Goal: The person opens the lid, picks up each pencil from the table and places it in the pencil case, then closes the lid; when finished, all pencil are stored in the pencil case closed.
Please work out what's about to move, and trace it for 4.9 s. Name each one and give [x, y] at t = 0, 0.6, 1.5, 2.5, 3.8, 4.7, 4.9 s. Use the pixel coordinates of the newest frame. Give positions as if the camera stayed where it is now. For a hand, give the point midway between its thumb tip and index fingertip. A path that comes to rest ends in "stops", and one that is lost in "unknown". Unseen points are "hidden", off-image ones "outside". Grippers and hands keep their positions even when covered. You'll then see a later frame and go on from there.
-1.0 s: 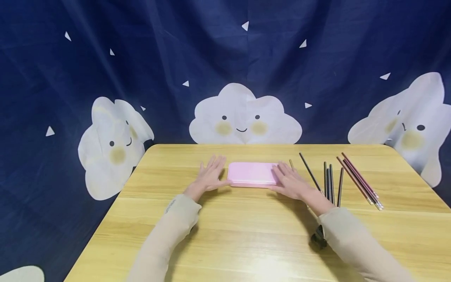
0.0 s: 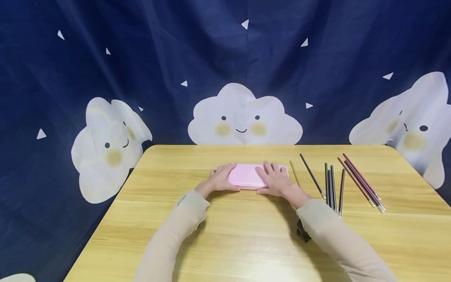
right hand: [255, 180] [255, 179] [255, 178] [255, 179] [260, 178] [286, 154] [285, 162]

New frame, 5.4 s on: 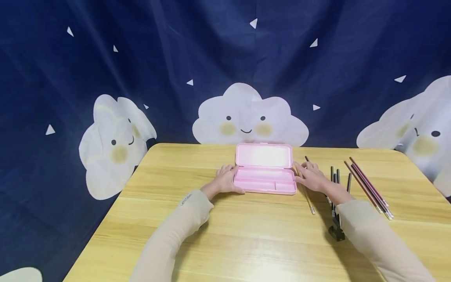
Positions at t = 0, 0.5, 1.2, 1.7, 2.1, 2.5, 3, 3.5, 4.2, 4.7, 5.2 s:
red pencil: [369, 181] [369, 181] [369, 181] [369, 181] [369, 181] [369, 181] hidden hidden [296, 165] [271, 174] [262, 177]
right hand: [293, 170] [290, 169] [309, 169] [343, 171] [370, 180] unknown

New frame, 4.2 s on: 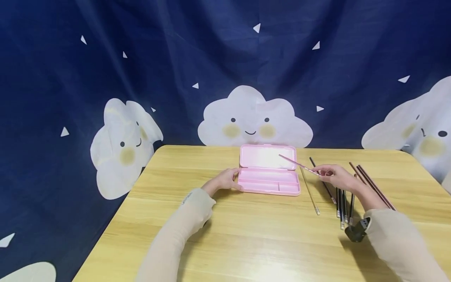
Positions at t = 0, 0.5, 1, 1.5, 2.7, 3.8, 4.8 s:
red pencil: [300, 165] [275, 175] [266, 177] stops
right hand: [316, 174] [292, 180] [281, 180] [278, 182] [309, 175] [369, 183] unknown

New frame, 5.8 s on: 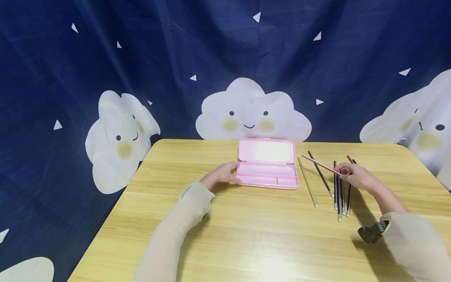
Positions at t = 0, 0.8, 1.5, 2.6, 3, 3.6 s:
red pencil: [324, 166] [278, 170] [263, 172] stops
right hand: [337, 175] [293, 173] [272, 173] [290, 165] [311, 164] [338, 167]

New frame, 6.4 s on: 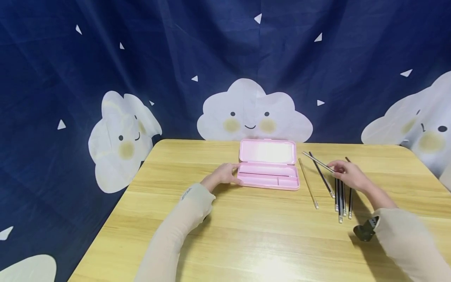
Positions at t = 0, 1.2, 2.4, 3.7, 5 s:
black pencil: [323, 164] [264, 171] stops
right hand: [331, 170] [269, 172] [268, 172] [329, 168] unknown

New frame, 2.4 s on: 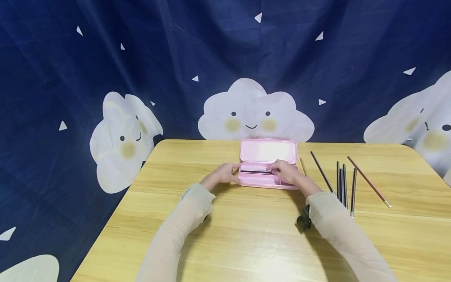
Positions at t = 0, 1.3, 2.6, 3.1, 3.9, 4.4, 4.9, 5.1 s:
red pencil: [369, 182] [369, 182] hidden [350, 171] [292, 168] [270, 169] [266, 170] [266, 170]
right hand: [269, 171] [331, 168] unknown

